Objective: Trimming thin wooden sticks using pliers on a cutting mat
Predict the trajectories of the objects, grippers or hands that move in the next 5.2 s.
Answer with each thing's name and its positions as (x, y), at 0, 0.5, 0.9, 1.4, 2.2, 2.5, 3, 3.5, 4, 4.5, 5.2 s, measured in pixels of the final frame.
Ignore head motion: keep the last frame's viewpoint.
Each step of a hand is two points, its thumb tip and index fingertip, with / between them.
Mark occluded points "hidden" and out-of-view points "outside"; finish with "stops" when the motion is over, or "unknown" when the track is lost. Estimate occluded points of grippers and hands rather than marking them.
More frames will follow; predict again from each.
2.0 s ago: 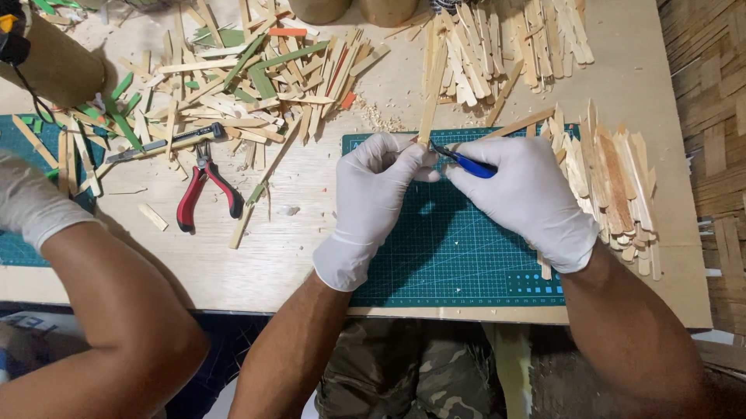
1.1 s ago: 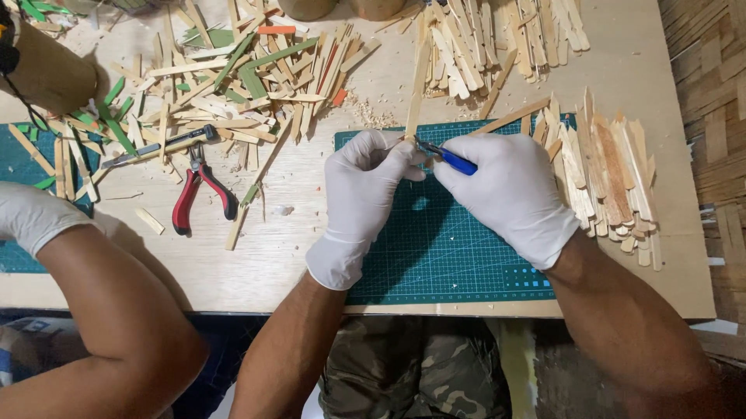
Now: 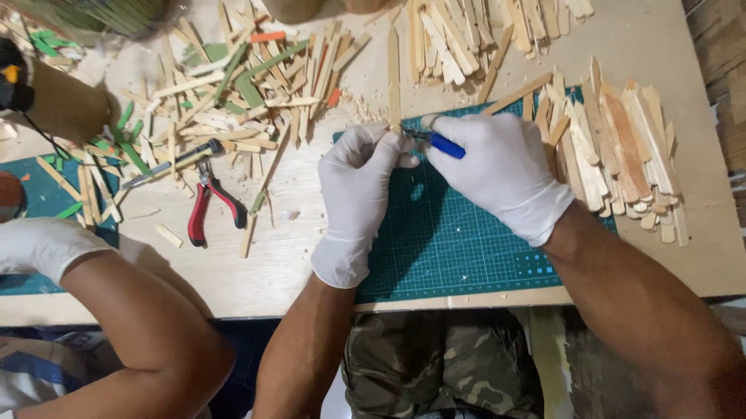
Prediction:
blue-handled cutting pliers: (436, 141) (489, 89) (490, 87) (487, 88) (479, 91) (479, 91) (472, 99) (466, 110) (447, 108) (442, 139) (449, 143)
thin pointed wooden stick: (394, 88) (421, 87) (451, 101) (447, 101) (439, 79) (435, 83) (426, 94) (382, 87) (379, 72) (410, 91) (433, 100)
notched wooden stick: hidden hidden hidden hidden (401, 89) (381, 85) (388, 125) (384, 119) (380, 114) (376, 108) (376, 108)
left hand: (398, 133)/(397, 135) (422, 137)/(415, 136) (446, 153)/(422, 140) (432, 153)/(416, 141) (413, 134)/(400, 133) (400, 132)/(389, 135) (408, 135)/(394, 124) (409, 125)/(405, 132) (399, 127)/(393, 112) (401, 125)/(403, 116) (407, 131)/(407, 122)
right hand: (426, 137)/(460, 159) (423, 106)/(443, 112) (427, 105)/(443, 114) (426, 103)/(442, 105) (427, 121)/(439, 111) (430, 124)/(442, 110) (418, 126)/(436, 120) (451, 89)/(431, 98) (423, 123)/(420, 129) (411, 151)/(419, 125) (423, 156)/(425, 135)

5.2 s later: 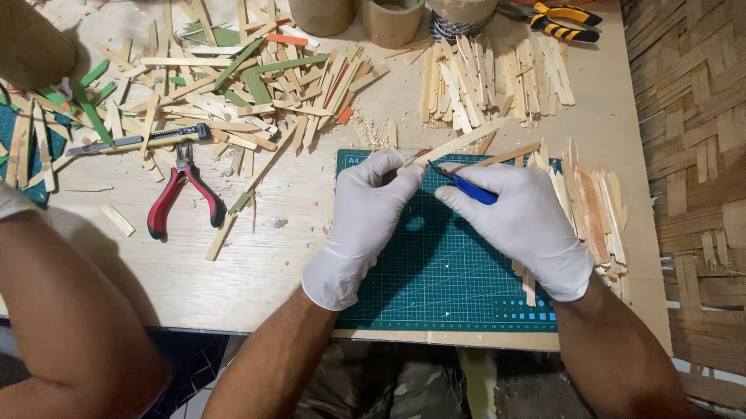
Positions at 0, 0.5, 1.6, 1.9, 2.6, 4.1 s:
left hand: (429, 164)/(430, 156) (430, 157)/(425, 149) (429, 161)/(422, 169) (427, 161)/(419, 168) (428, 164)/(420, 169) (420, 147)/(415, 157)
right hand: (437, 191)/(441, 172) (442, 180)/(440, 174) (443, 189)/(447, 177) (443, 187)/(448, 185) (441, 187)/(453, 193) (442, 172)/(451, 154)

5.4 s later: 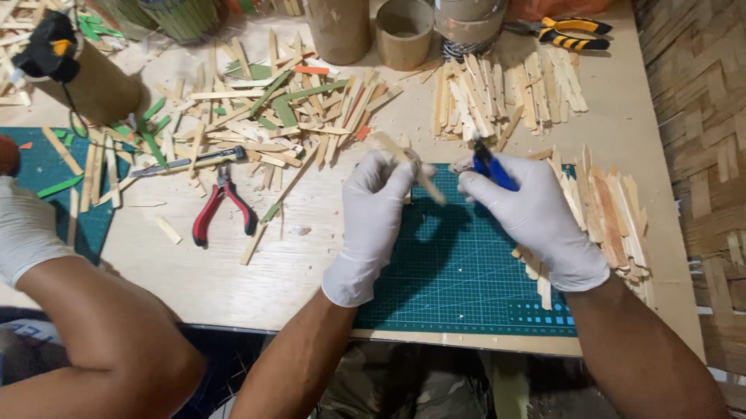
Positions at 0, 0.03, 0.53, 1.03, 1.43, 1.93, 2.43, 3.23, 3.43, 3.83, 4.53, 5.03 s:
blue-handled cutting pliers: (490, 165) (489, 167) (475, 189) (469, 190) (467, 189) (464, 188) (463, 185) (536, 138) (558, 127) (489, 163) (536, 140) (538, 137)
thin pointed wooden stick: (409, 166) (415, 171) (434, 157) (433, 159) (432, 159) (430, 158) (429, 156) (456, 172) (464, 128) (431, 145) (461, 167) (469, 182)
left hand: (424, 160)/(421, 163) (428, 164)/(425, 166) (431, 176)/(428, 165) (431, 177)/(430, 170) (430, 175)/(430, 174) (430, 175)/(430, 172) (429, 172)/(431, 171) (446, 173)/(440, 157) (398, 140)/(380, 120) (438, 164)/(429, 143) (453, 193)/(453, 186) (465, 191)/(465, 181)
right hand: (459, 180)/(467, 184) (458, 184)/(468, 190) (457, 190)/(457, 183) (454, 190)/(452, 188) (454, 190)/(456, 183) (456, 187)/(462, 198) (449, 185)/(458, 195) (482, 153)/(493, 150) (501, 137)/(509, 135) (444, 183)/(450, 179) (472, 155)/(483, 141) (476, 156)/(493, 142)

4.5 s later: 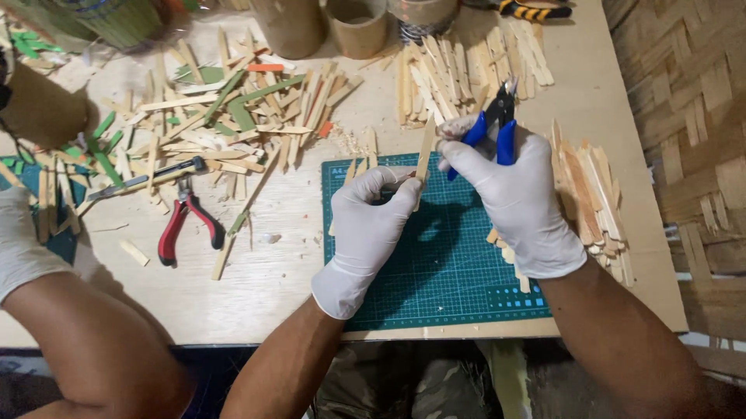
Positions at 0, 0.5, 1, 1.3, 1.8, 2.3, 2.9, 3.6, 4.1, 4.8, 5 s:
blue-handled cutting pliers: (495, 122) (498, 118) (452, 160) (436, 178) stops
thin pointed wooden stick: (424, 157) (434, 172) (406, 166) (393, 160) (394, 160) (396, 162) (396, 164) (395, 165) (395, 168) (393, 162) (393, 161)
left hand: (421, 184)/(419, 177) (431, 182)/(431, 171) (415, 173)/(408, 166) (402, 168)/(394, 163) (405, 167)/(398, 166) (406, 168)/(398, 164) stops
right hand: (433, 144)/(443, 129) (436, 145)/(454, 128) (429, 164)/(436, 155) (419, 181)/(419, 165) (421, 183)/(420, 167) (423, 178)/(422, 166) (423, 176)/(428, 178) (419, 181)/(437, 188) (420, 176)/(438, 182) (415, 175)/(425, 181) (411, 176)/(413, 172)

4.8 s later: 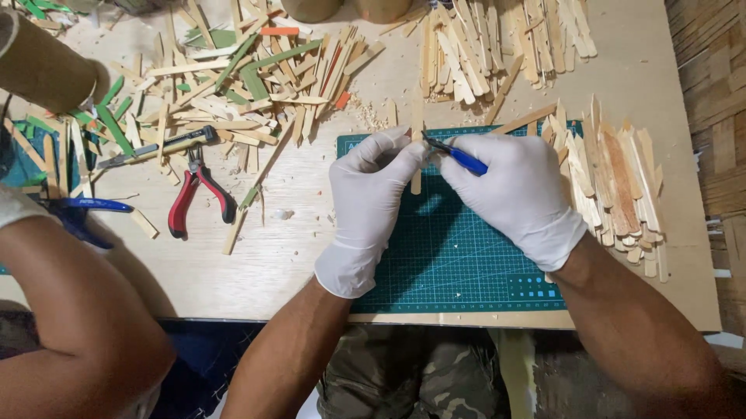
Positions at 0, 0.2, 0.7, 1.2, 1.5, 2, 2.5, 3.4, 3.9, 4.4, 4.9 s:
blue-handled cutting pliers: (457, 155) (458, 158) (459, 158) (461, 158) (464, 158) (463, 156) (462, 155) (459, 151) (473, 144) (489, 118) (491, 126)
thin pointed wooden stick: (417, 139) (417, 137) (418, 137) (419, 138) (421, 140) (420, 143) (420, 143) (417, 140) (418, 137) (435, 148) (445, 163)
left hand: (431, 144)/(419, 135) (428, 143)/(419, 137) (424, 145)/(416, 142) (431, 147)/(420, 142) (428, 150)/(419, 143) (429, 149)/(423, 139) (429, 148)/(424, 139) (428, 146)/(421, 136) (434, 146)/(421, 128) (456, 159)/(437, 135) (469, 178)/(449, 152)
right hand: (440, 153)/(450, 160) (436, 154)/(438, 149) (439, 156)/(440, 144) (445, 155)/(445, 152) (447, 153)/(449, 157) (441, 151)/(454, 147) (440, 153)/(457, 158) (433, 147)/(452, 157) (441, 149)/(445, 148) (423, 140)/(437, 140) (432, 148)/(449, 151)

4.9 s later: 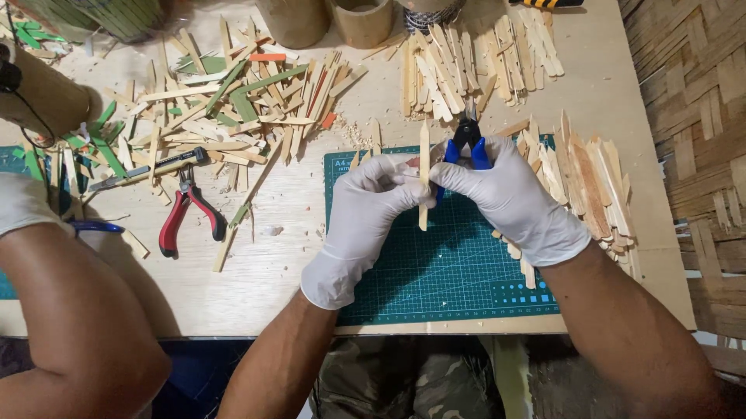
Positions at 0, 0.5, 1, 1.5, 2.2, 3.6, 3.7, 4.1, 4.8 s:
blue-handled cutting pliers: (465, 142) (465, 134) (438, 159) (445, 160) (459, 150) (443, 173) stops
thin pointed wooden stick: (424, 177) (418, 168) (398, 156) (390, 157) (402, 143) (402, 158) stops
left hand: (447, 190)/(428, 166) (430, 181)/(408, 160) (409, 165)/(385, 149) (368, 141)/(359, 131) (390, 153)/(385, 137) (404, 160)/(402, 160) stops
right hand: (412, 163)/(428, 166) (432, 151)/(443, 160) (399, 187)/(408, 180) (411, 178)/(417, 177) (421, 164)/(427, 161) (431, 179)/(428, 161) stops

